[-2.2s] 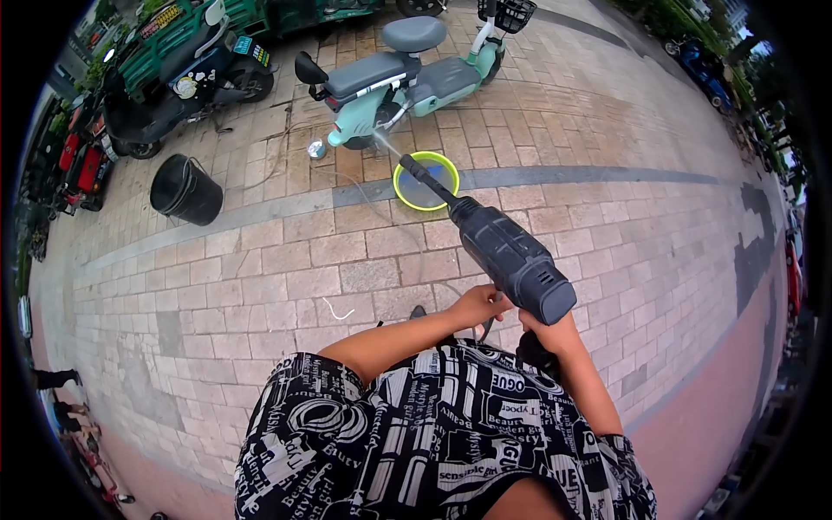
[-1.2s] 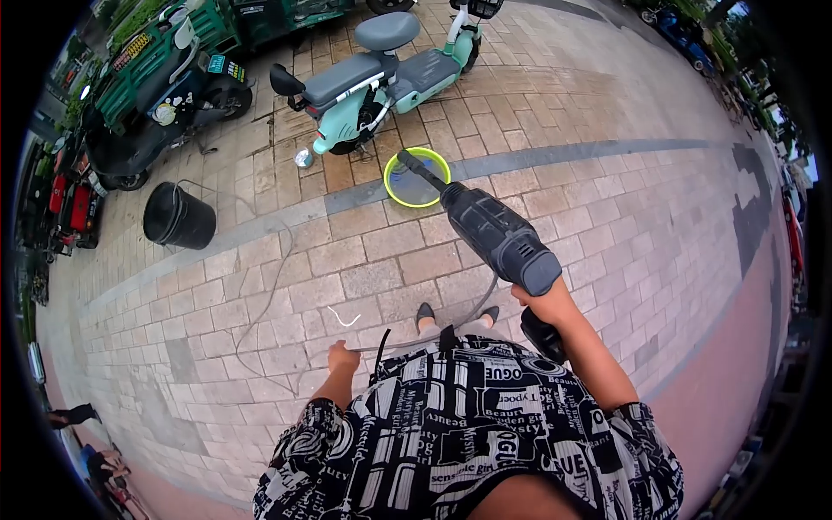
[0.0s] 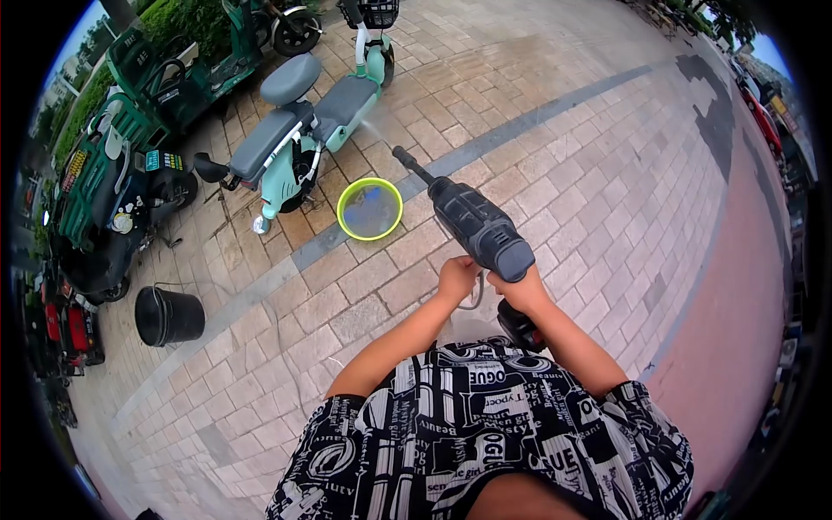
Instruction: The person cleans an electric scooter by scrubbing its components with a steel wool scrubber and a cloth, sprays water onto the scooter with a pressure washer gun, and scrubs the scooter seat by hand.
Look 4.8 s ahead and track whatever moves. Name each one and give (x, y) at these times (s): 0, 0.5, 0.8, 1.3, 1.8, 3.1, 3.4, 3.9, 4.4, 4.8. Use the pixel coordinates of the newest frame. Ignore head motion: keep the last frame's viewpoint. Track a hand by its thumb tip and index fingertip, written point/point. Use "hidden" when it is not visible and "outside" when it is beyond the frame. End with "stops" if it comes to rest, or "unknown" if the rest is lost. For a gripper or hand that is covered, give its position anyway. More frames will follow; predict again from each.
black cordless pressure washer gun: (474, 224) (505, 155) (521, 128) (525, 104) (487, 56) (378, 9) (386, 8) (458, 15) (473, 29) (473, 38)
thin gray water hose: (286, 357) (498, 239) (515, 206) (472, 179) (490, 110) (397, 70) (403, 68) (451, 71) (470, 84) (472, 96)
left hand: (480, 262)/(479, 270) (503, 202)/(501, 210) (516, 166)/(517, 171) (520, 146)/(524, 146) (489, 96)/(493, 95) (398, 37)/(399, 35) (405, 38)/(405, 35) (461, 49)/(462, 49) (473, 65)/(476, 66) (473, 76)/(477, 75)
right hand: (486, 278)/(489, 263) (520, 205)/(522, 197) (534, 180)/(536, 167) (541, 148)/(538, 135) (506, 97)/(504, 87) (395, 37)/(400, 27) (403, 36)/(407, 24) (460, 52)/(461, 42) (485, 68)/(484, 54) (484, 76)/(485, 63)

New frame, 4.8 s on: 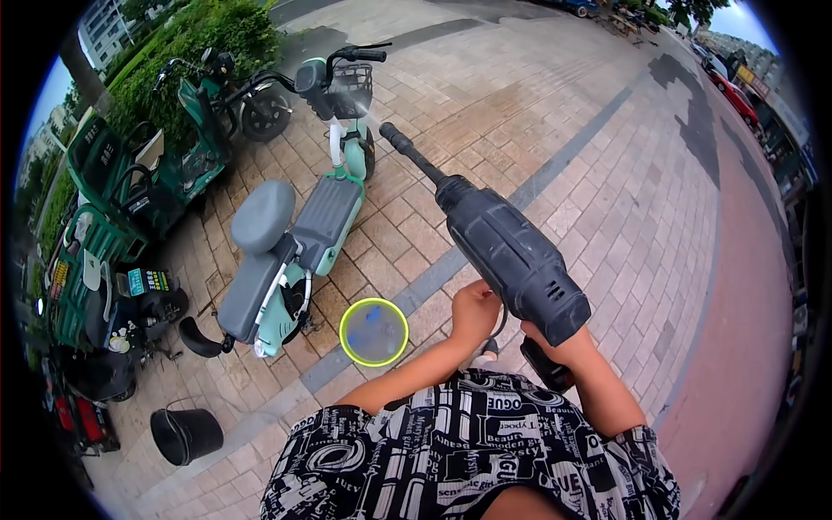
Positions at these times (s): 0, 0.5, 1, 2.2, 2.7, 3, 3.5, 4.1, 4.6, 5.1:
black cordless pressure washer gun: (504, 250) (512, 256) (533, 262) (614, 247) (619, 242) (615, 249) (613, 248) (614, 242) (617, 238) (624, 232)
thin gray water hose: (501, 325) (506, 334) (514, 341) (539, 343) (547, 343) (601, 322) (602, 319) (603, 308) (605, 301) (608, 298)
left hand: (500, 290)/(505, 286) (502, 301)/(507, 301) (523, 305)/(521, 305) (602, 283)/(597, 290) (609, 274)/(602, 284) (606, 284)/(599, 292) (605, 281)/(601, 288) (603, 275)/(600, 279) (604, 269)/(601, 272) (608, 264)/(605, 264)
right hand: (522, 329)/(523, 303) (527, 322)/(531, 309) (547, 332)/(549, 319) (636, 294)/(636, 291) (640, 287)/(642, 287) (640, 290)/(640, 287) (636, 289)/(632, 279) (635, 286)/(634, 276) stops

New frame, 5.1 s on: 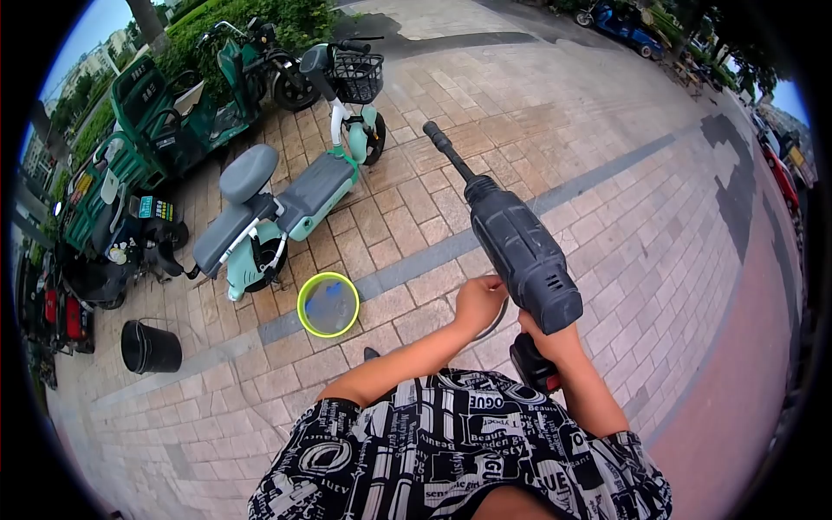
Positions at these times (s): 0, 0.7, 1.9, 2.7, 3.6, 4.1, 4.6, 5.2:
black cordless pressure washer gun: (517, 247) (501, 245) (498, 249) (500, 233) (502, 254) (501, 256) (497, 268) (503, 262)
thin gray water hose: (497, 325) (489, 325) (486, 328) (485, 310) (413, 334) stops
left hand: (506, 285)/(506, 285) (494, 284)/(496, 282) (492, 290)/(493, 290) (491, 274)/(492, 272) (500, 295)/(496, 299) (501, 299)/(496, 304) (502, 313)/(495, 320) (503, 305)/(497, 310)
right hand: (524, 313)/(524, 304) (517, 312)/(517, 291) (513, 315)/(513, 303) (507, 299)/(507, 282) (518, 316)/(520, 304) (513, 318)/(516, 304) (514, 326)/(516, 312) (511, 320)/(518, 307)

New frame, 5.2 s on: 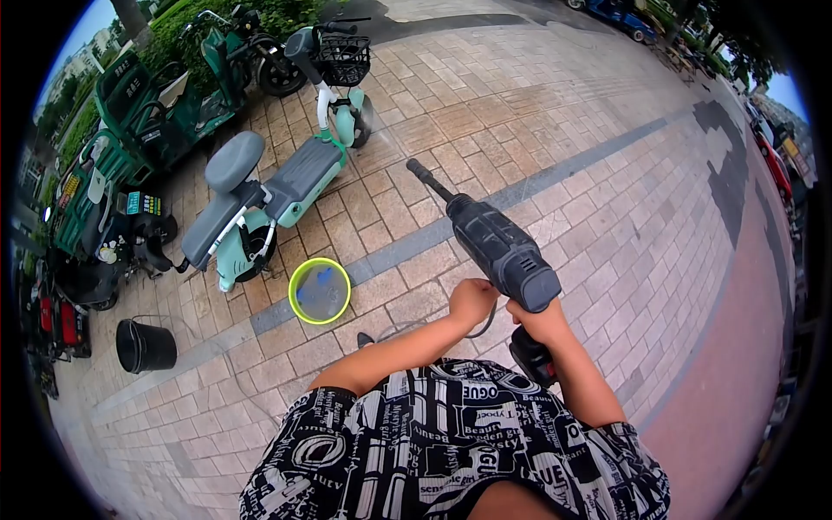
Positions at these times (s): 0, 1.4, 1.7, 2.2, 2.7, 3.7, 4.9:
black cordless pressure washer gun: (497, 244) (494, 268) (468, 296) (414, 356) (331, 428) (94, 285) (98, 337)
thin gray water hose: (408, 324) (401, 338) (246, 408) (267, 467) (267, 494) (295, 511) (212, 505)
left hand: (497, 289)/(491, 293) (501, 311)/(495, 318) (485, 332)/(481, 340) (437, 381)/(435, 386) (387, 436)/(381, 436) outside outside
right hand: (506, 305)/(513, 291) (517, 327)/(517, 320) (501, 351)/(500, 342) (456, 412)/(457, 411) (387, 469)/(378, 453) (120, 321)/(117, 302) (109, 358)/(110, 351)

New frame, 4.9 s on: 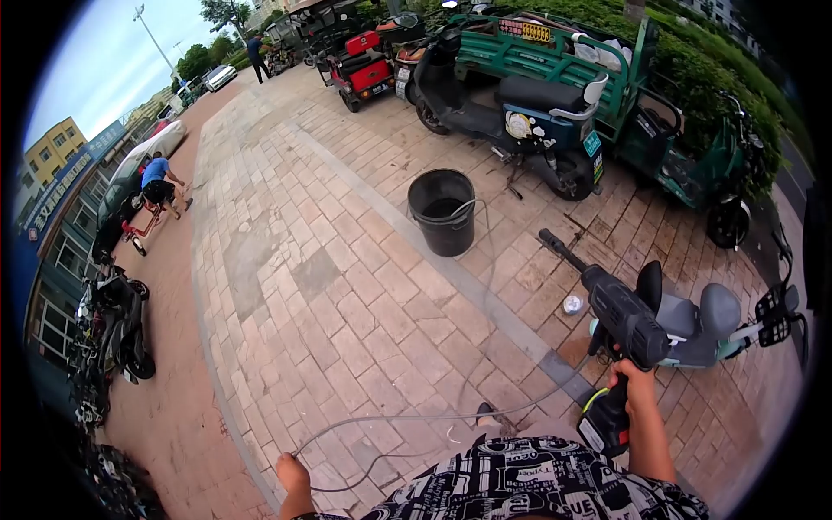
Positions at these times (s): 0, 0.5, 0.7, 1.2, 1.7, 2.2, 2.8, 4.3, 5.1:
black cordless pressure washer gun: (624, 312) (616, 285) (624, 273) (669, 193) (659, 142) (583, 195) (518, 200) (563, 287) (556, 318)
thin gray water hose: (335, 426) (360, 388) (378, 357) (585, 61) (553, 42) (497, 167) (497, 167) (497, 167) (487, 316)
left hand: (296, 460)/(292, 460) (327, 422)/(323, 432) (364, 390)/(363, 401) (523, 66)/(523, 74) (477, 13)/(469, 9) (486, 328)/(480, 331) (457, 352)/(459, 359) (557, 336)/(565, 339) (469, 301)/(471, 303)
right hand: (619, 364)/(618, 349) (615, 342)/(613, 329) (622, 330)/(621, 329) (659, 254)/(658, 251) (663, 201)/(661, 203) (594, 242)/(596, 241) (531, 240)/(536, 233) (564, 330)/(565, 329) (552, 344)/(553, 342)

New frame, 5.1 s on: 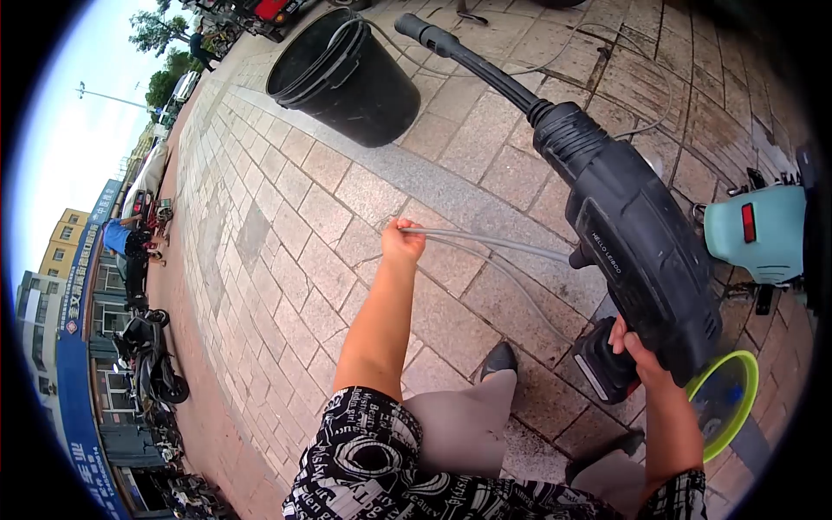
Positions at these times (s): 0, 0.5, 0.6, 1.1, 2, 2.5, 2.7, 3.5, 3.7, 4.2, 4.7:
black cordless pressure washer gun: (630, 234) (589, 125) (579, 134) (567, 203) (533, 207) (551, 219) stops
thin gray water hose: (449, 238) (311, 2) (314, 20) (504, 77) stops
left hand: (400, 215)/(401, 218) (276, 42)/(275, 35) (302, 114)/(304, 112) (537, 272)/(527, 236) (484, 238)/(486, 229) (725, 449)/(746, 437) unknown
right hand: (622, 330)/(623, 318) (590, 201)/(579, 181) (570, 199)/(563, 184) (555, 242)/(545, 238) (650, 343)/(643, 339) (707, 352)/(715, 350) (708, 350)/(715, 349) (733, 385)/(739, 378) unknown

